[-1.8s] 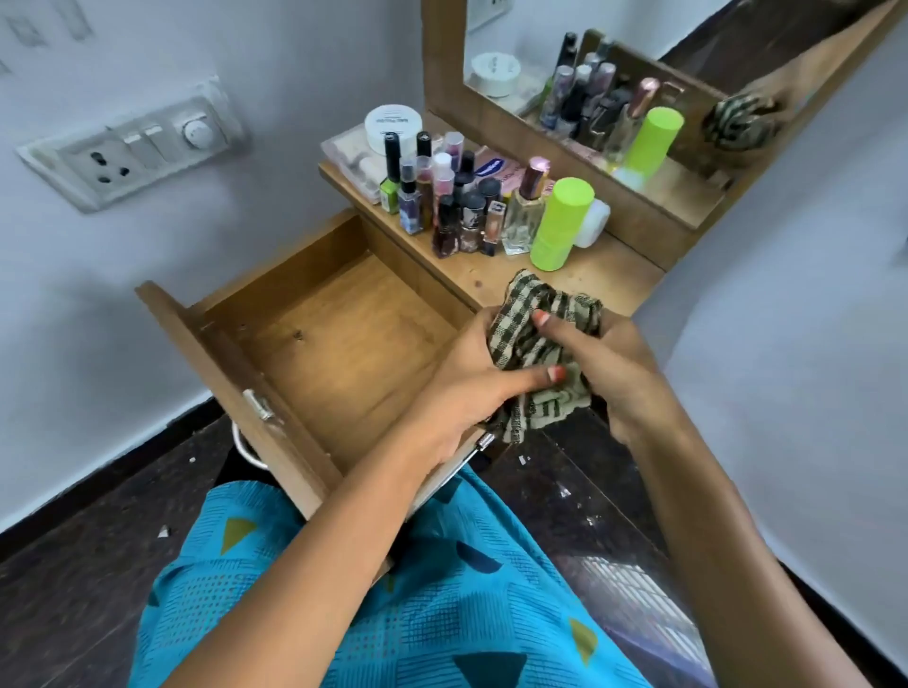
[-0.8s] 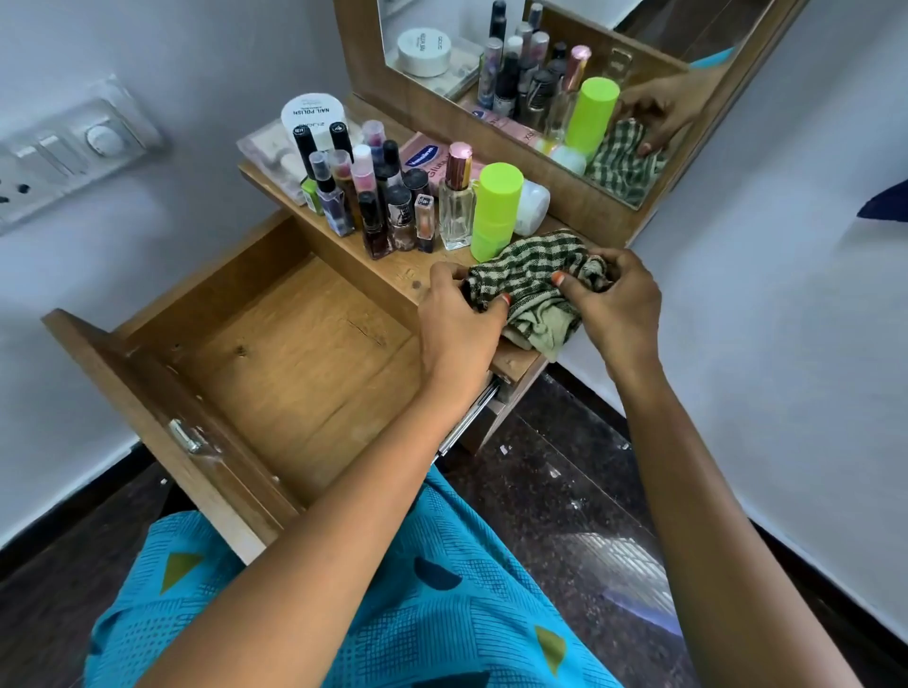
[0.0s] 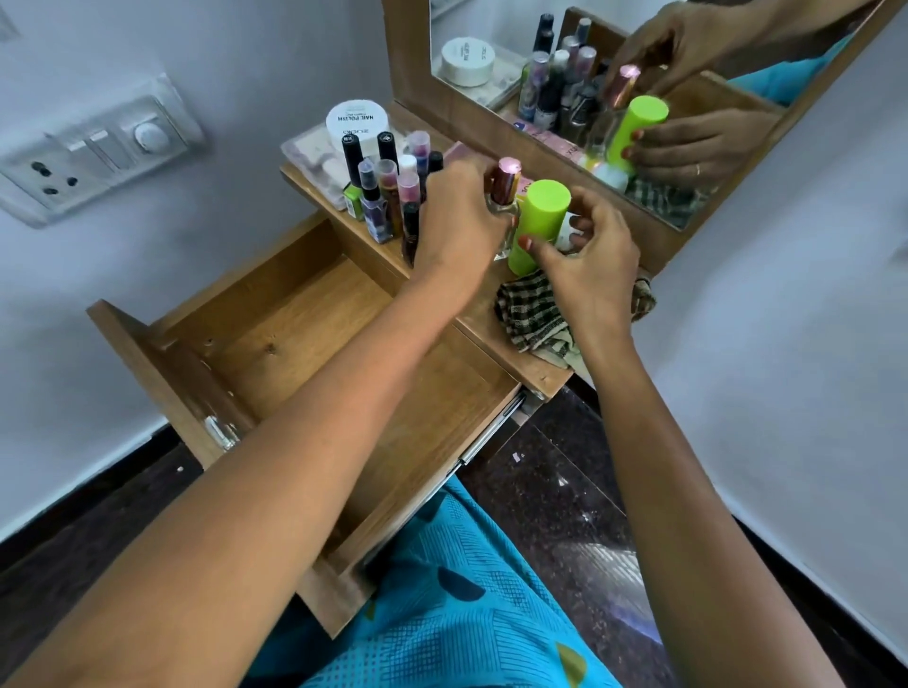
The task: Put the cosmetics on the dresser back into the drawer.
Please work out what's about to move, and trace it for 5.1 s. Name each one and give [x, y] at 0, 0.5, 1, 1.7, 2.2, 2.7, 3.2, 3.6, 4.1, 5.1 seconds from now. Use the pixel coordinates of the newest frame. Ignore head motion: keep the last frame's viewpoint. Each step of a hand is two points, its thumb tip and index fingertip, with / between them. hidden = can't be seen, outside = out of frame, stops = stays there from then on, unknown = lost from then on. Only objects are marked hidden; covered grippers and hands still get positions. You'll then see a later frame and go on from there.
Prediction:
lime green cylindrical bottle: [538, 226] [539, 221] [533, 209] [432, 370] [458, 386] [474, 377] stops
glass perfume bottle with pink cap: [504, 203] [505, 201] [485, 183] [392, 344] [421, 361] [445, 355] [449, 357] [455, 354] [455, 356] [452, 361]
left hand: [513, 205]/[507, 177] [505, 203]/[499, 197] [501, 183]/[489, 171] [401, 357]/[390, 326] [427, 379]/[417, 353] [448, 371]/[439, 345] [438, 373]/[442, 361] [441, 378]/[452, 354] [434, 384]/[449, 356] [411, 219]/[408, 184]
right hand: [523, 233]/[570, 184] [521, 226]/[564, 183] [503, 217]/[554, 154] [411, 387]/[440, 338] [446, 401]/[472, 363] [460, 408]/[488, 379] [462, 395]/[492, 359] [462, 398]/[492, 362] [464, 391]/[497, 353] [447, 220]/[439, 180]

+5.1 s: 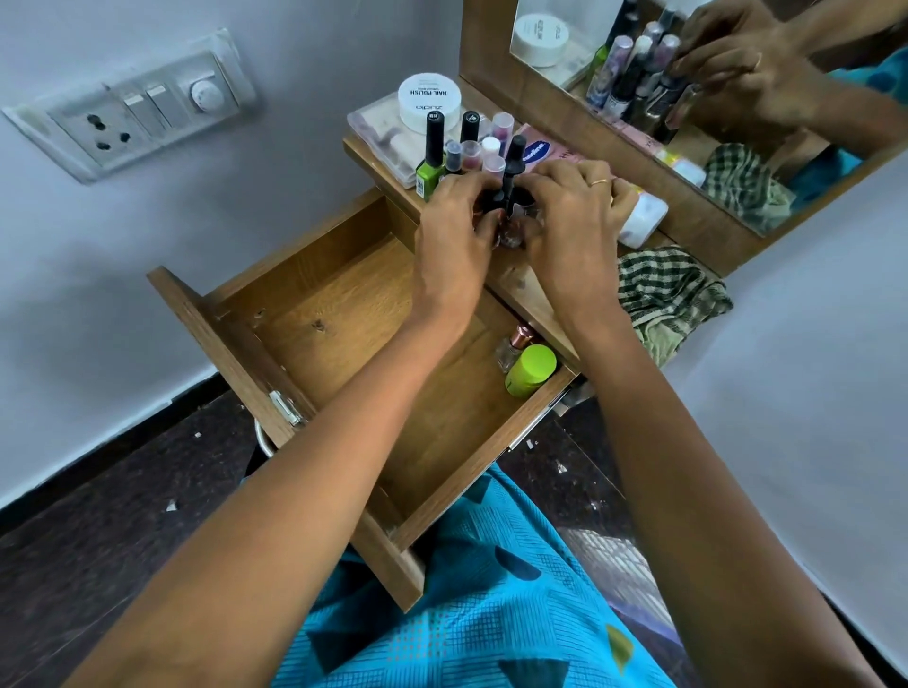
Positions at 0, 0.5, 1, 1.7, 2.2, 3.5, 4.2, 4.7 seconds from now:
dark maroon nail polish: [488, 207] [475, 228] [461, 315] [463, 335] [467, 345] [508, 392] [508, 401] [508, 401]
glitter nail polish with black cap: [516, 216] [503, 231] [482, 306] hidden hidden [500, 336] stops
glitter nail polish with dark grey cap: [536, 194] [536, 194] [536, 194] [536, 194] [536, 194] [536, 194] [536, 194] [538, 224]
left hand: [495, 205]/[494, 169] [482, 229]/[480, 192] [461, 319]/[458, 293] [461, 339]/[464, 316] [463, 348]/[467, 324] [496, 400]/[513, 376] [506, 213]/[513, 177] [545, 164]/[554, 151]
right hand: [529, 209]/[523, 167] [509, 221]/[503, 192] [493, 305]/[481, 286] [484, 371]/[494, 365] [500, 350]/[495, 345] [530, 319]/[514, 307] [544, 215]/[554, 185] [559, 218]/[555, 191]

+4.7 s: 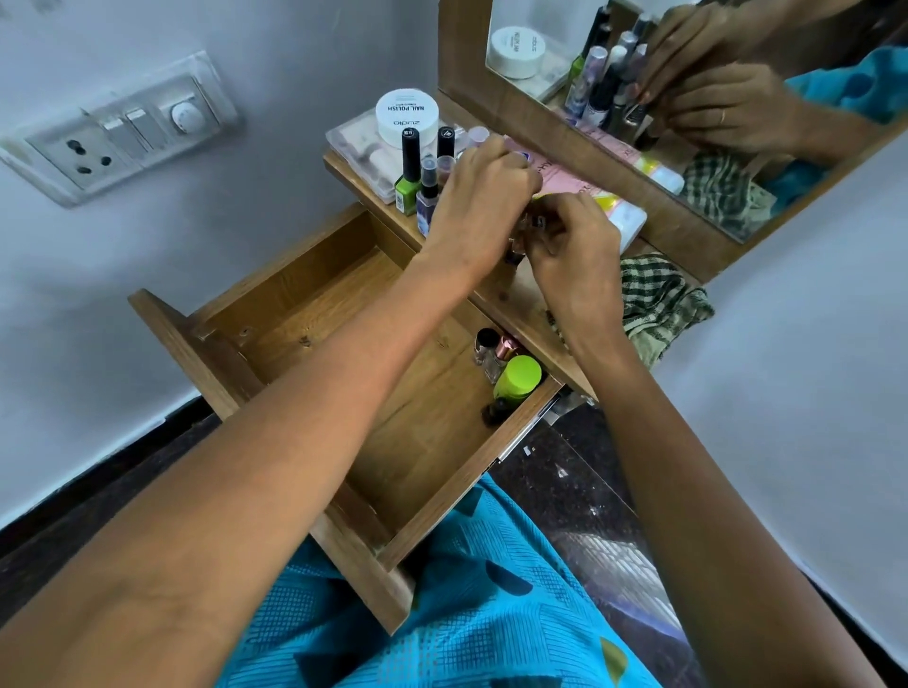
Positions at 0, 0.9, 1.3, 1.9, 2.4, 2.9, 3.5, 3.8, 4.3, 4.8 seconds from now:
glitter nail polish with dark grey cap: [518, 236] [481, 328] [465, 364] [473, 367] [477, 373] [481, 380] stops
square peach lip gloss tube: [536, 231] [510, 340] [492, 384] [485, 402] stops
pink and red lip balm tube: [467, 206] [467, 206] [467, 206] [467, 206] [467, 206] [467, 206] [472, 211] [475, 213] [479, 219] [447, 297]
silver nail polish with black cap: [490, 207] [490, 207] [490, 207] [490, 207] [490, 207] [490, 207] [491, 208] [493, 212] [494, 232] [467, 312]
left hand: [522, 176]/[531, 163] [477, 316]/[500, 281] [468, 372]/[479, 343] [471, 382]/[485, 353] [463, 383]/[477, 366] [459, 375]/[473, 356] [473, 197]/[478, 130] [481, 195]/[489, 162] [475, 212]/[489, 186] [436, 285]/[450, 257]
right hand: [538, 229]/[533, 202] [501, 344]/[501, 320] [504, 396]/[503, 385] [502, 412]/[499, 407] [505, 408]/[500, 397] [499, 360]/[491, 354] [504, 203]/[491, 165] [506, 196]/[493, 168] [494, 220]/[490, 191] [474, 311]/[465, 285]

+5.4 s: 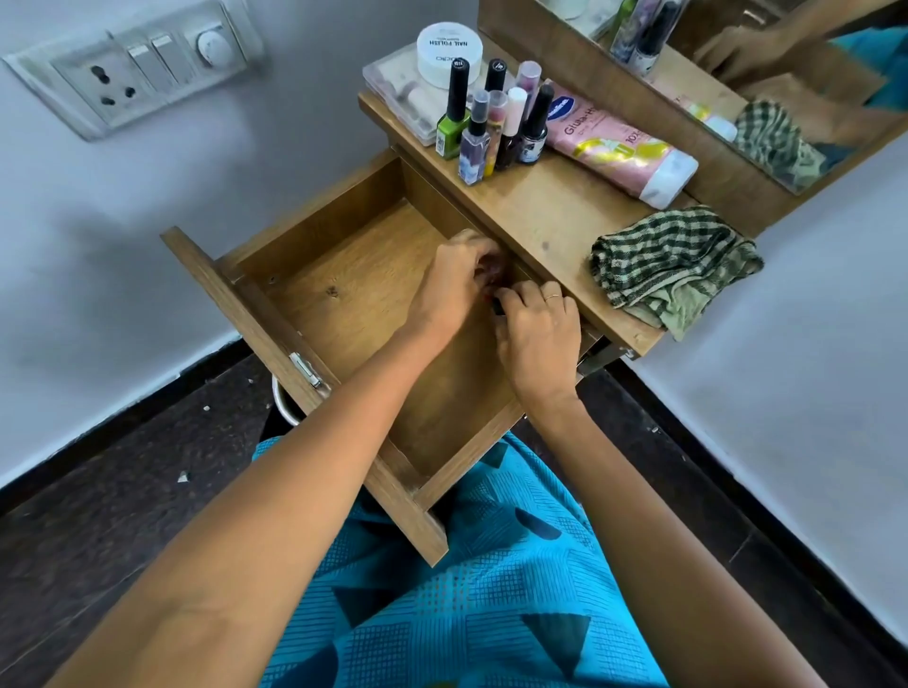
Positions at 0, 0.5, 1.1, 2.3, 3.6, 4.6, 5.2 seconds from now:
pink and red lip balm tube: [488, 270] [503, 272] [504, 283] stops
yellow lip balm tube with pink cap: [494, 129] [494, 129] [494, 129] hidden [473, 189] [479, 263] [477, 274]
lavender bottle with grey cap: [474, 145] [474, 145] [474, 145] [474, 146] [486, 220] [493, 296] [491, 296]
left hand: [485, 271]/[501, 256] [497, 279]/[511, 261] [498, 285]/[500, 272] [446, 105]/[469, 63] [481, 182]/[483, 144] [484, 271]/[496, 247] [484, 280]/[488, 267]
right hand: [504, 335]/[504, 312] [506, 342]/[508, 326] [511, 336]/[509, 316] [484, 115]/[483, 79] [500, 192]/[491, 160] [513, 286]/[500, 272] [513, 289]/[500, 249]

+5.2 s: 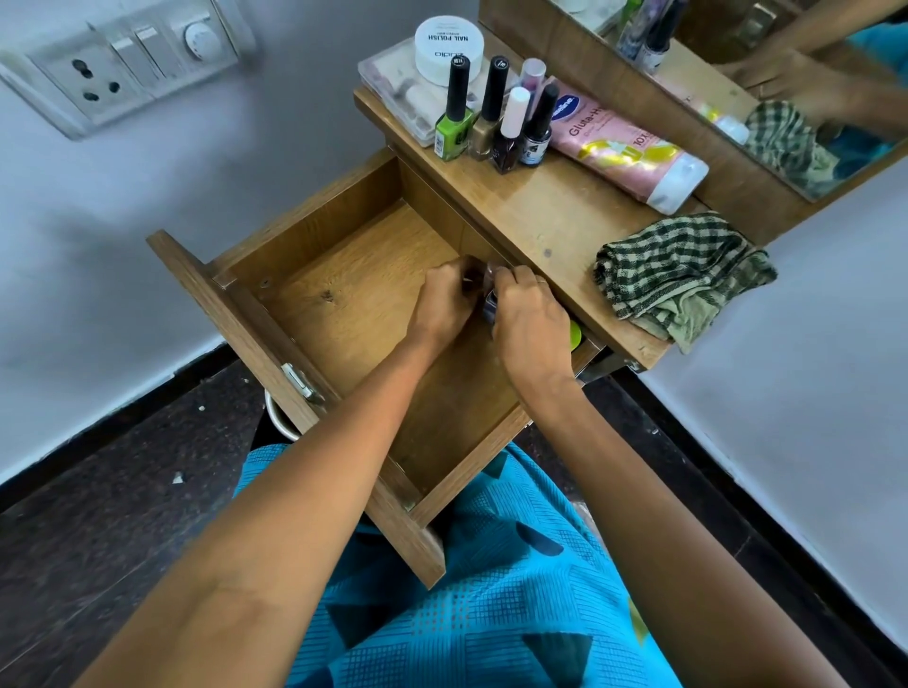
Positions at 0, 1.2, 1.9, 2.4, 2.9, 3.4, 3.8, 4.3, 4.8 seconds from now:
green nail polish with black cap: [453, 119] [460, 106] [452, 108] [421, 187] [443, 255] [452, 256] stops
tan nail polish with black cap: [488, 115] [490, 114] [477, 124] [454, 202] [467, 261] [467, 269] [467, 275] stops
left hand: [484, 286]/[488, 272] [452, 83]/[451, 23] [459, 90]/[464, 46] [438, 161]/[432, 115] [444, 237]/[451, 218] [457, 248]/[468, 231] [456, 249]/[461, 232] [455, 271]/[460, 254] [448, 260]/[451, 241]
right hand: [514, 297]/[501, 255] [514, 75]/[503, 44] [483, 74]/[471, 49] [455, 150]/[448, 124] [474, 245]/[472, 231] [485, 247]/[468, 236] [480, 313]/[473, 315] [495, 253]/[484, 240] [491, 243]/[478, 230]

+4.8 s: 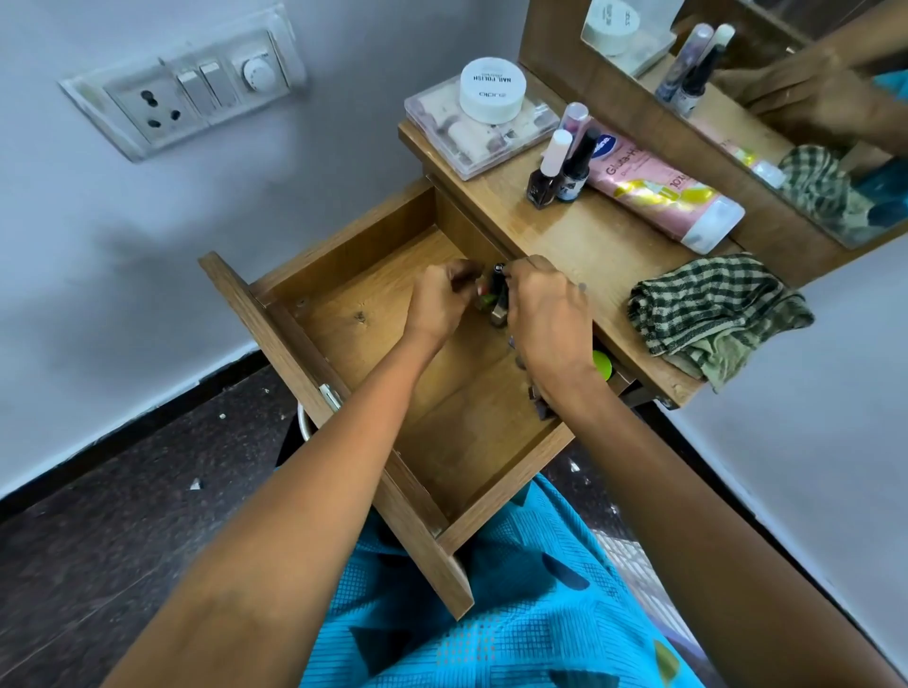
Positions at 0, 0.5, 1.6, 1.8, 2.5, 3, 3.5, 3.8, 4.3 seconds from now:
clear plastic box: [480, 122] [457, 68] [421, 87] [392, 106] [314, 267] [356, 291] [380, 271] [386, 266] [384, 260]
round white nail polish remover jar: [492, 88] [493, 85] [477, 95] [455, 109] [415, 219] [409, 280] [418, 291] [421, 291] [420, 273]
left hand: [480, 286]/[482, 268] [421, 118]/[406, 107] [415, 127]/[396, 126] [394, 146]/[374, 148] [340, 263]/[338, 253] [362, 285]/[351, 276] [376, 283]/[364, 274] [380, 285]/[382, 280] [370, 275]/[372, 276]
right hand: [526, 275]/[512, 261] [469, 124]/[488, 82] [444, 99]/[504, 58] [420, 117]/[480, 71] [375, 247]/[434, 183] [373, 301]/[421, 245] [393, 311]/[424, 262] [394, 310]/[428, 264] [392, 289]/[439, 239]

